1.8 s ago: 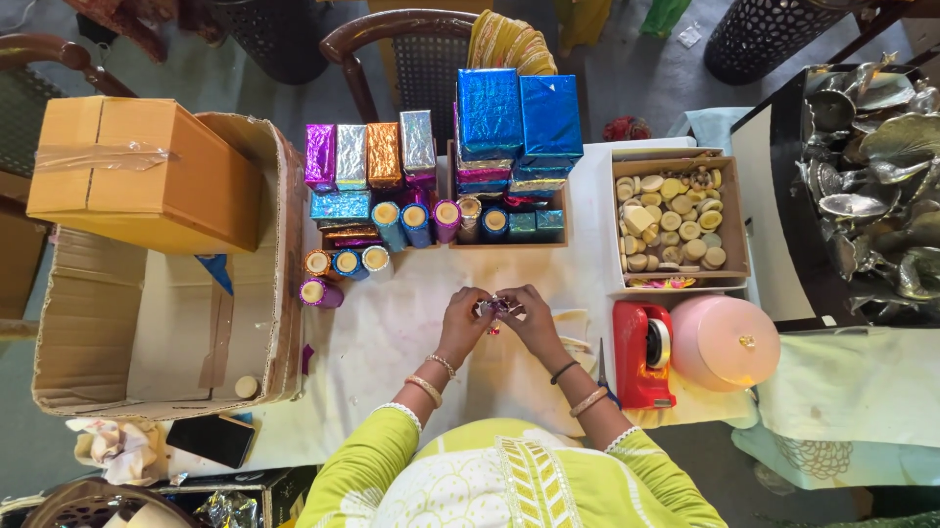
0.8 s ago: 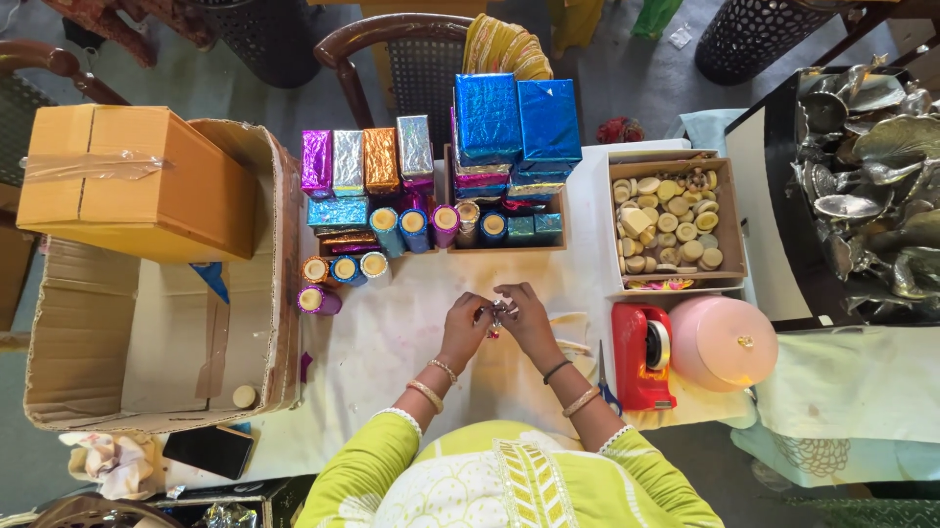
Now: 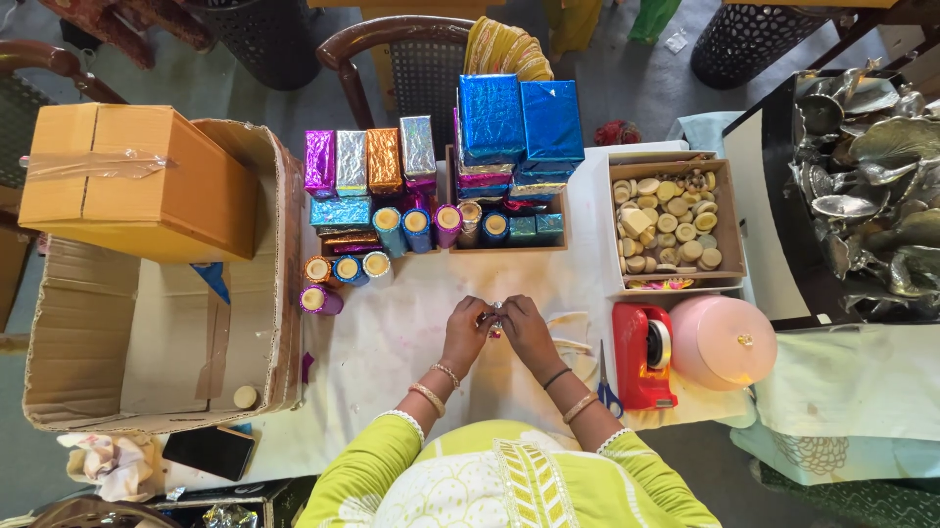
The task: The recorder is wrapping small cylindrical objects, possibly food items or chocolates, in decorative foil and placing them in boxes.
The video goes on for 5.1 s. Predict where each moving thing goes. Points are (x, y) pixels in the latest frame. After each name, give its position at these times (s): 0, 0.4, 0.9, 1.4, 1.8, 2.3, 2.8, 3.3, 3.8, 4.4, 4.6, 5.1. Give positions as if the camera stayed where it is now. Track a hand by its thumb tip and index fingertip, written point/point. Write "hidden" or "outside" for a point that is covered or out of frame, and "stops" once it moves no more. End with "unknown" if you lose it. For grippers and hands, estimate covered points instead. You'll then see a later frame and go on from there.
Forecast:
left hand: (494, 318)/(488, 313) (489, 321)/(492, 317) (478, 331)/(498, 309) stops
right hand: (503, 319)/(500, 309) (508, 334)/(497, 319) (509, 345)/(497, 326) (557, 359)/(561, 346) (672, 387)/(680, 379) (662, 385)/(669, 386) (666, 399)/(681, 398) (661, 396)/(663, 397) (645, 404)/(647, 405) (512, 317)/(515, 318) (494, 306)/(500, 304) (490, 305)/(501, 292)

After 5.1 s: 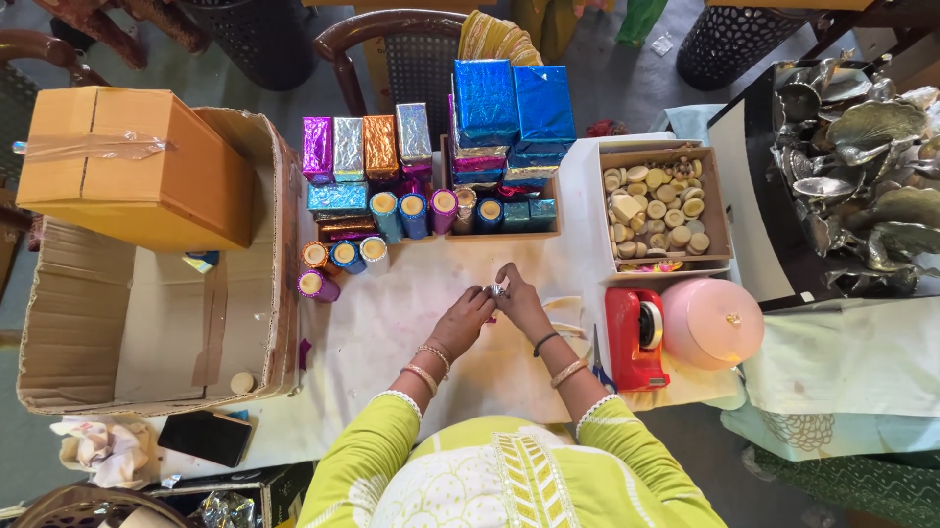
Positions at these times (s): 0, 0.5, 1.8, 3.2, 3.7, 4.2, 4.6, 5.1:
left hand: (476, 317)/(491, 306) (476, 318)/(497, 299) (490, 305)/(494, 290) (503, 311)/(489, 290) (481, 310)/(490, 285) (491, 312)/(492, 293) (488, 323)/(498, 312) (508, 332)/(508, 287)
right hand: (491, 294)/(501, 280) (500, 303)/(506, 292) (505, 306)/(507, 300) (522, 362)/(525, 347) (511, 325)/(512, 302) (511, 322)/(505, 303) (510, 324)/(508, 303) (539, 364)/(542, 347)

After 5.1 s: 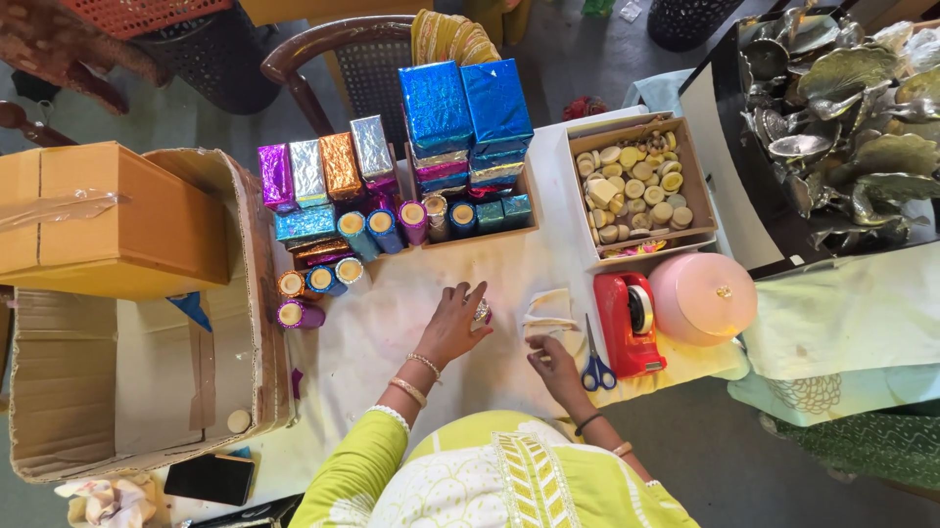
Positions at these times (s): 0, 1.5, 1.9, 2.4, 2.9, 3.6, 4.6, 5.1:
left hand: (488, 331)/(482, 286) (481, 311)/(482, 287) (481, 298)/(482, 291) (479, 330)/(483, 311) (472, 322)/(486, 310) (470, 316)/(485, 301) (472, 318)/(482, 309) (465, 323)/(480, 307)
right hand: (528, 357)/(529, 340) (490, 308)/(486, 295) (486, 313)/(490, 294) (490, 304)/(496, 293) (493, 315)/(486, 298) (511, 312)/(498, 298) (488, 315)/(485, 308) (487, 314)/(485, 305)

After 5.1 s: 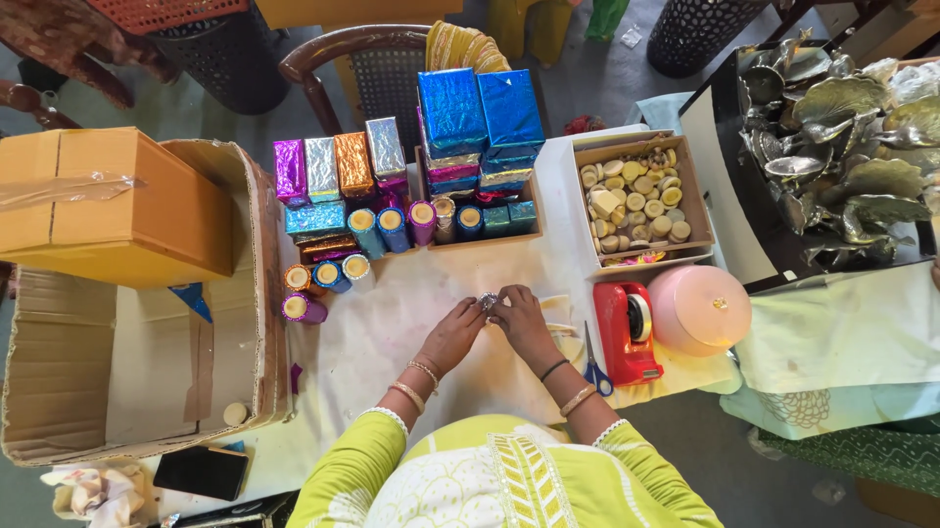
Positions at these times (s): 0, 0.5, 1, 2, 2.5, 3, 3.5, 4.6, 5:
left hand: (471, 328)/(487, 313) (480, 328)/(486, 318) (486, 309)/(486, 296) (486, 304)/(486, 296) (474, 314)/(478, 298) (475, 324)/(488, 316) stops

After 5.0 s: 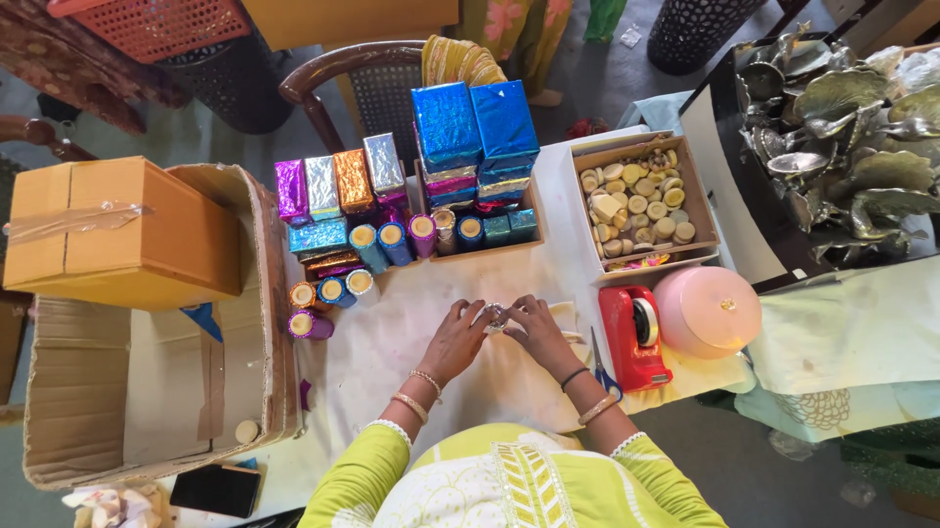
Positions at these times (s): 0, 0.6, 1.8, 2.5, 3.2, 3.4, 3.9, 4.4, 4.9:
purple foil-wrapped cylinder: (495, 315) (499, 305) (492, 311) (487, 317) (490, 320) (487, 324) (382, 343) (298, 358) (292, 369)
round wooden cap: hidden hidden (525, 315) (491, 316) (490, 316) (488, 319) (383, 340) (297, 355) (290, 364)
left hand: (481, 338)/(493, 313) (481, 337)/(494, 305) (497, 338)/(488, 299) (494, 338)/(488, 301) (499, 345)/(493, 302) (496, 344)/(493, 303) (403, 350)/(383, 330) (319, 365)/(296, 346) (332, 380)/(302, 358)
right hand: (506, 333)/(501, 316) (636, 240)/(640, 237) (513, 321)/(522, 314) (497, 332)/(492, 315) (508, 315)/(506, 304) (522, 317)/(520, 313) (518, 360)/(513, 341) stops

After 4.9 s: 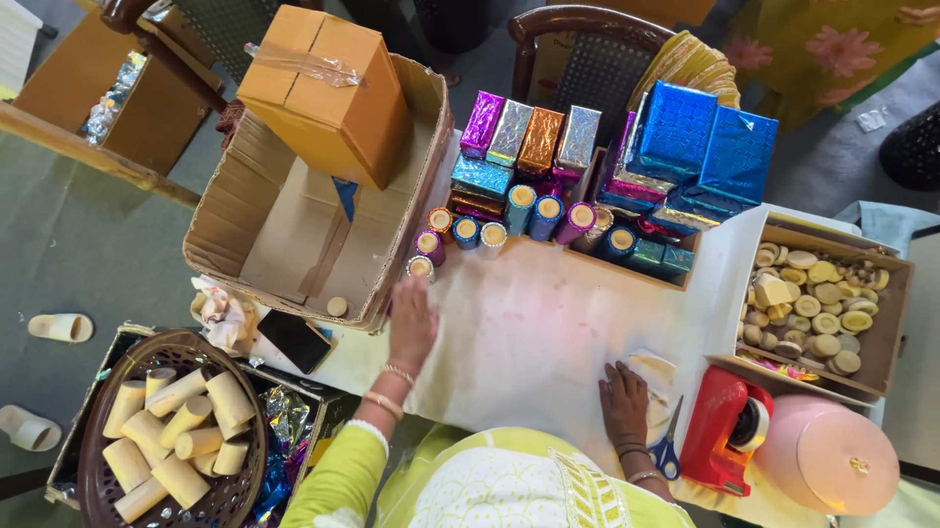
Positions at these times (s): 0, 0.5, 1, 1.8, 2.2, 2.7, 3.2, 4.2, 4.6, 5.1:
white cloth mask: (655, 383) (655, 383) (655, 383) (655, 383) (655, 383) (655, 383) (655, 383) (561, 354) (594, 375) (601, 384)
bare cream cylinder: (229, 400) (229, 400) (229, 400) (229, 400) (249, 412) (248, 408) (239, 430) (558, 384) (577, 425) (567, 421)
left hand: (437, 309)/(426, 277) (429, 398)/(425, 365) (391, 370)/(388, 371) (291, 403)/(252, 421) (290, 399)/(253, 407) (285, 395)/(263, 404) (292, 411)/(272, 422) (558, 373)/(558, 343) (583, 412)/(606, 373) (580, 394)/(596, 375)
right hand: (603, 383)/(607, 366) (606, 380)/(609, 363) (622, 378)/(627, 362) (635, 377)/(640, 358) (638, 369)/(647, 352) (633, 368)/(641, 349) (643, 355)/(651, 336) (575, 352)/(574, 339) (610, 370)/(604, 359) (613, 387)/(602, 361)

